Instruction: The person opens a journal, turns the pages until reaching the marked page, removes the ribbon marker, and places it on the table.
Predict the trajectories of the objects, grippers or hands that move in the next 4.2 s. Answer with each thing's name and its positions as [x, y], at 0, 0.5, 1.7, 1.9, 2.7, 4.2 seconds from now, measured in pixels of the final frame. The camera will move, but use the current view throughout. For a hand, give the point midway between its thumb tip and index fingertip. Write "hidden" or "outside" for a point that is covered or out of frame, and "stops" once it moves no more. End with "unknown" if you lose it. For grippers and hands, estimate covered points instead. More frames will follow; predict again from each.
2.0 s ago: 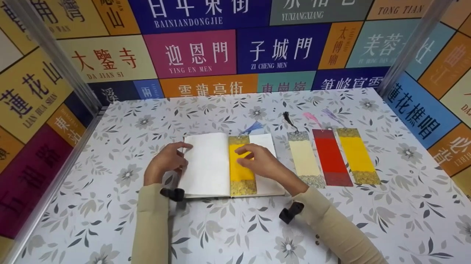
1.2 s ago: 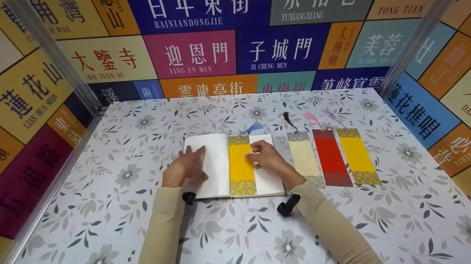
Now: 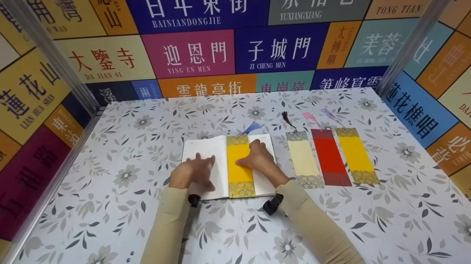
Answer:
yellow bookmark with blue tassel: [239, 166] [241, 165] [251, 144] [265, 137] [349, 118] [380, 150]
right hand: [248, 152] [248, 147] [261, 133] [277, 125] [364, 107] [392, 147]

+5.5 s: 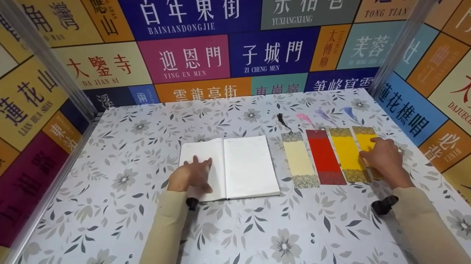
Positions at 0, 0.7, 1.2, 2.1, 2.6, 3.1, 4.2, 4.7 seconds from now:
black-covered journal: [225, 168] [225, 168] [225, 168] [225, 168] [225, 168] [225, 166] [244, 164] [251, 163]
left hand: [216, 169] [213, 172] [202, 169] [186, 162] [186, 161] [185, 153] [236, 148] [254, 172]
right hand: [370, 144] [316, 142] [288, 152] [271, 160] [273, 160] [274, 160] [279, 147] [279, 148]

